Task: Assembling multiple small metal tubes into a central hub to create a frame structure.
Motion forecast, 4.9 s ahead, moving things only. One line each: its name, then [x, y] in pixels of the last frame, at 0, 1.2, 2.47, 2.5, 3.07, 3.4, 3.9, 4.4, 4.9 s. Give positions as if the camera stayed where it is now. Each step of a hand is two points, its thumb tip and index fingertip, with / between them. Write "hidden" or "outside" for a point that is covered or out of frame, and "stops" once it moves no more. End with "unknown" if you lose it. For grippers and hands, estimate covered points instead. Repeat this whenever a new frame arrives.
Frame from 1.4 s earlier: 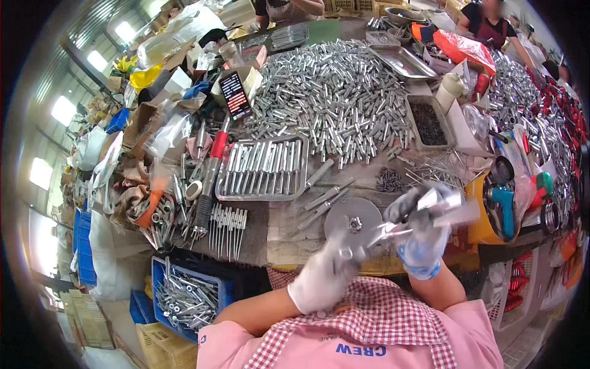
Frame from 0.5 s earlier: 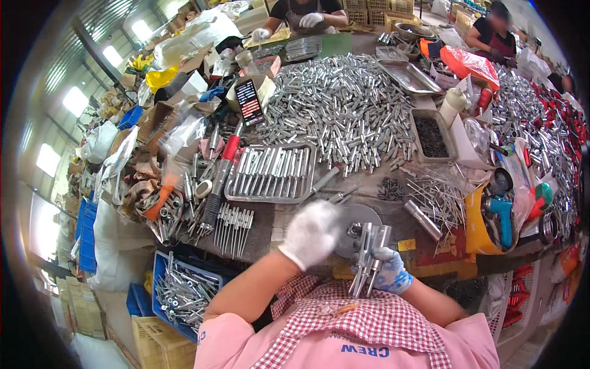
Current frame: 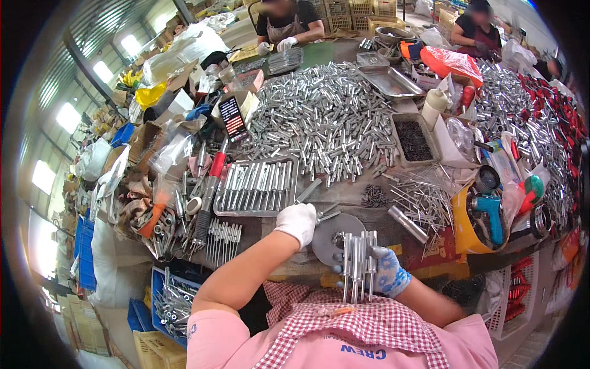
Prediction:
bundle of metal tubes: [359, 264] [404, 249] [335, 235] [329, 237] [314, 255] [309, 259] [299, 256] [301, 259] [296, 256]
metal plunger with thin rod: [236, 240] [236, 240] [236, 240] [236, 240] [236, 240] [248, 235] [199, 217] [242, 234] [240, 237]
left hand: [307, 221]/[306, 217] [376, 207]/[371, 195] [350, 255]/[316, 224] [342, 261]/[303, 225] [240, 246]/[225, 231] [249, 241]/[243, 238] [200, 219]/[171, 197] [249, 243]/[227, 220] [250, 245]/[226, 221]
right hand: [375, 247]/[344, 241] [409, 252]/[403, 228] [361, 231]/[342, 225] [351, 232]/[330, 227] [301, 285]/[291, 275] [301, 284]/[294, 270] [293, 276]/[287, 258] [292, 279]/[292, 243] [299, 240]/[284, 246]

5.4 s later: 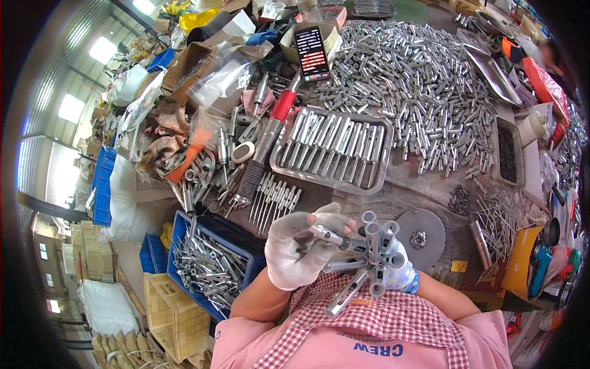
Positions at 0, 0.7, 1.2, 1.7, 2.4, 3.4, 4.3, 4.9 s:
bundle of metal tubes: [371, 254] [373, 254] [393, 247] [378, 248] [357, 233] [371, 246] [413, 261] [410, 263]
metal plunger with thin rod: [293, 204] [293, 204] [293, 204] [291, 192] [297, 195] [274, 191] [339, 257] [362, 253]
left hand: [337, 248]/[314, 212] [345, 248]/[329, 216] [252, 191]/[240, 180] [297, 199]/[293, 199] [299, 194]/[288, 164] [288, 186]/[279, 169] [344, 266]/[338, 228] [349, 269]/[358, 245]
right hand: [356, 278]/[362, 235] [356, 276]/[362, 233] [363, 276]/[361, 264] [359, 272]/[355, 256] [344, 261]/[343, 222] [353, 279]/[339, 242] [374, 261]/[360, 254] [376, 276]/[369, 263]

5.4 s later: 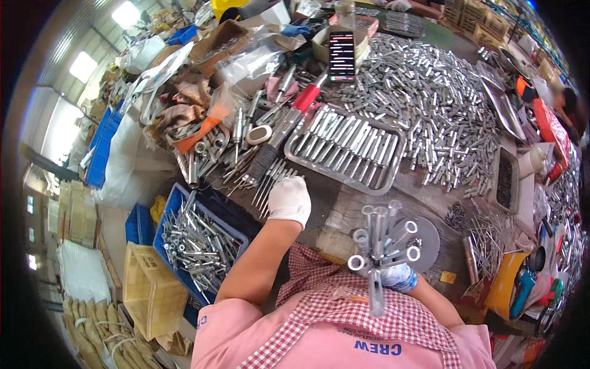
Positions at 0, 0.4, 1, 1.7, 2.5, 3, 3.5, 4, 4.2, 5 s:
bundle of metal tubes: [383, 249] [374, 243] [375, 242] [376, 243] [385, 241] [372, 240] [374, 228] [373, 226] [374, 226] [383, 220]
metal plunger with thin rod: [300, 181] [300, 182] [310, 215] [363, 223] hidden hidden hidden hidden hidden hidden
metal plunger with thin rod: [291, 193] [291, 193] [291, 193] [291, 193] [291, 193] [291, 193] [325, 275] [342, 292] [347, 285] hidden
left hand: [303, 188]/[295, 188] [304, 193]/[300, 187] [302, 218]/[259, 164] [345, 242]/[339, 202] [279, 176]/[264, 165] [295, 197]/[285, 183] [327, 286]/[262, 229] [354, 306]/[335, 296] [365, 294]/[358, 284] [370, 273]/[388, 267]
right hand: [358, 273]/[353, 248] [354, 269]/[353, 248] [357, 260]/[360, 236] [356, 264]/[358, 236] [360, 266]/[355, 249] [354, 266]/[355, 244] [357, 256]/[361, 242] [357, 258]/[356, 230] [360, 259]/[355, 222] [358, 257]/[356, 244]

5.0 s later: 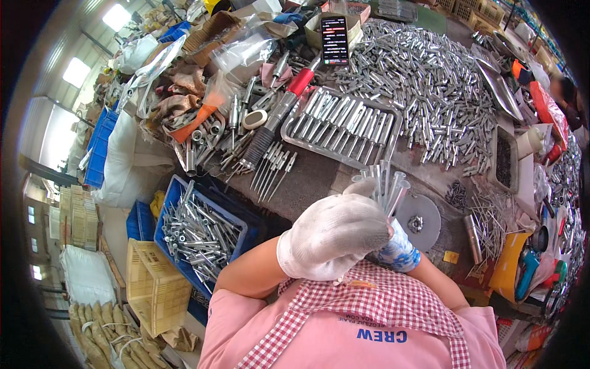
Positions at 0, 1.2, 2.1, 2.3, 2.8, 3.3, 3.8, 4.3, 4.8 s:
bundle of metal tubes: [383, 196] [379, 197] [373, 228] [363, 232] [360, 241] [367, 246] [372, 246] [369, 244] [366, 238]
metal plunger with thin rod: [287, 170] [287, 170] [287, 170] [297, 155] [374, 51] [348, 166] [342, 169] hidden hidden
metal plunger with thin rod: [279, 167] [279, 167] [279, 167] [279, 167] [279, 167] [279, 167] [279, 167] [279, 167] [288, 158]
left hand: [371, 246]/[390, 235] [372, 249]/[385, 241] [293, 169]/[285, 156] [290, 171]/[284, 155] [307, 130]/[279, 78] [360, 194]/[355, 154] [359, 195]/[358, 156] [275, 141]/[266, 134] [288, 163]/[283, 159]
right hand: [359, 235]/[357, 222] [356, 237]/[353, 222] [357, 251]/[354, 227] [355, 255]/[355, 220] [351, 265]/[342, 234] [354, 274]/[341, 238] [358, 271]/[342, 232] [359, 267]/[349, 226] [359, 266]/[345, 221]

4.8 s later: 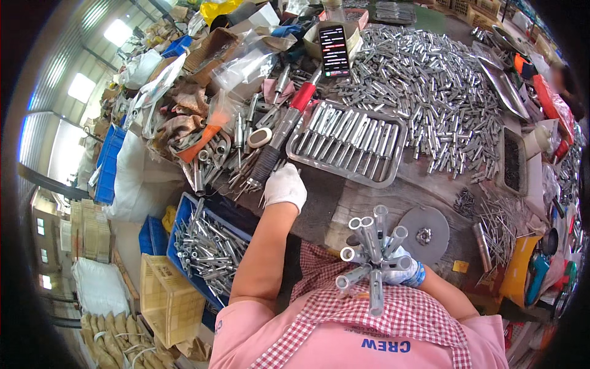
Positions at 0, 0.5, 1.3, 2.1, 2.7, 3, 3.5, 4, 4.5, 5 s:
bundle of metal tubes: [373, 254] [367, 263] [367, 271] [368, 272] [368, 271] [368, 272] [371, 273] [373, 263] [359, 259] [349, 265]
metal plunger with thin rod: [294, 175] [293, 163] [348, 200] [348, 202] [353, 205] [352, 206] [349, 226] hidden hidden hidden
metal plunger with thin rod: [281, 183] [281, 183] [281, 183] [281, 183] [281, 183] [281, 183] [281, 183] [281, 183] [287, 175] [335, 190]
left hand: [295, 180]/[290, 176] [295, 158]/[270, 114] [356, 213]/[345, 174] [354, 214]/[346, 173] [357, 217]/[346, 175] [356, 217]/[347, 178] [354, 235]/[355, 207] [283, 169]/[271, 164] [282, 183]/[279, 178] [326, 206]/[297, 138]
right hand: [367, 281]/[352, 237] [363, 288]/[350, 259] [363, 290]/[350, 263] [367, 291]/[351, 263] [366, 290]/[351, 264] [368, 290]/[352, 265] [371, 297]/[348, 266] [371, 286]/[352, 255] [359, 282]/[348, 256] [354, 279]/[341, 252]

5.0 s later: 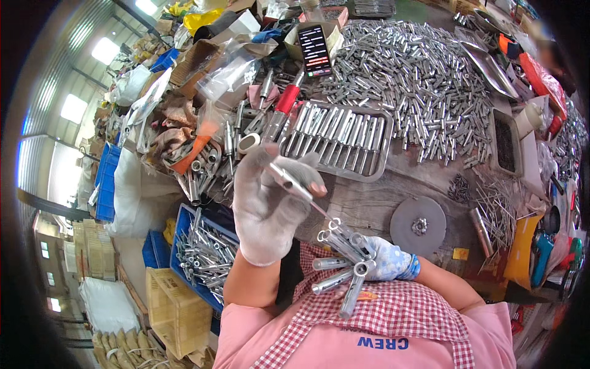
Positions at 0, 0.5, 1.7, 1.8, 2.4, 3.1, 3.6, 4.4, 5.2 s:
bundle of metal tubes: [346, 261] [347, 266] [347, 268] [347, 270] [350, 279] [351, 244] [343, 245] [353, 248] [360, 224]
metal plunger with thin rod: [298, 187] [356, 219] [354, 221] [356, 222] hidden hidden hidden hidden hidden
metal plunger with thin rod: [270, 181] [270, 181] [270, 181] [270, 181] [270, 181] [279, 178] [294, 200] hidden hidden
left hand: [306, 204]/[272, 141] [351, 245]/[342, 208] [352, 242]/[346, 211] [353, 243]/[350, 214] [351, 249]/[359, 233] [282, 182]/[275, 174] [300, 218]/[262, 144] [353, 228]/[356, 193] [384, 246]/[350, 198]
right hand: [351, 275]/[336, 249] [349, 277]/[336, 250] [351, 279]/[334, 247] [352, 280]/[335, 247] [353, 285]/[336, 262] [356, 269]/[344, 245] [353, 271]/[341, 246] [353, 276]/[338, 244] [369, 216]/[364, 200]

